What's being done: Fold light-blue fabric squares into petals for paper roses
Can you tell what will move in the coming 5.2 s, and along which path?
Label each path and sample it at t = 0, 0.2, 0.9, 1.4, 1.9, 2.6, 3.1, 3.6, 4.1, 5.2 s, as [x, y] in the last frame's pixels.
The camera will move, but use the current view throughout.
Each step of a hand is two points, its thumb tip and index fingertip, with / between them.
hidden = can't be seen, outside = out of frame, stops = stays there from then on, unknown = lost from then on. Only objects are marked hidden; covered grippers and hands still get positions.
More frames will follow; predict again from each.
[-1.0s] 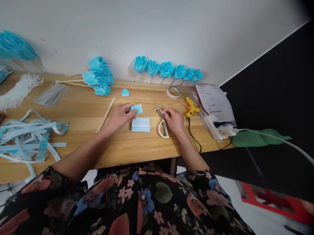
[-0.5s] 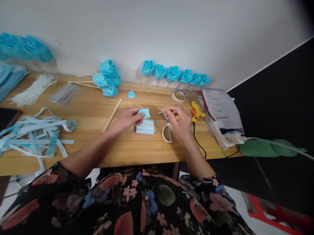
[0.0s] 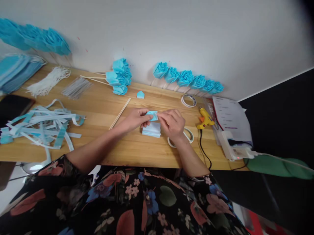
left hand: [153, 117]/[149, 121] [153, 117]/[149, 121] [153, 115]/[149, 120] [154, 119]/[148, 123] [157, 121]/[152, 121] [153, 115]/[148, 119] [153, 115]/[148, 119] [153, 114]/[148, 119] [154, 114]/[150, 116] [151, 110]/[147, 113]
right hand: [160, 117]/[155, 115] [159, 118]/[154, 116] [156, 121]/[151, 118] [156, 120]/[153, 110] [157, 117]/[157, 107] [184, 112]/[182, 105] [175, 122]/[172, 122] [174, 123]/[172, 122] [177, 121]/[175, 122] [162, 117]/[157, 116]

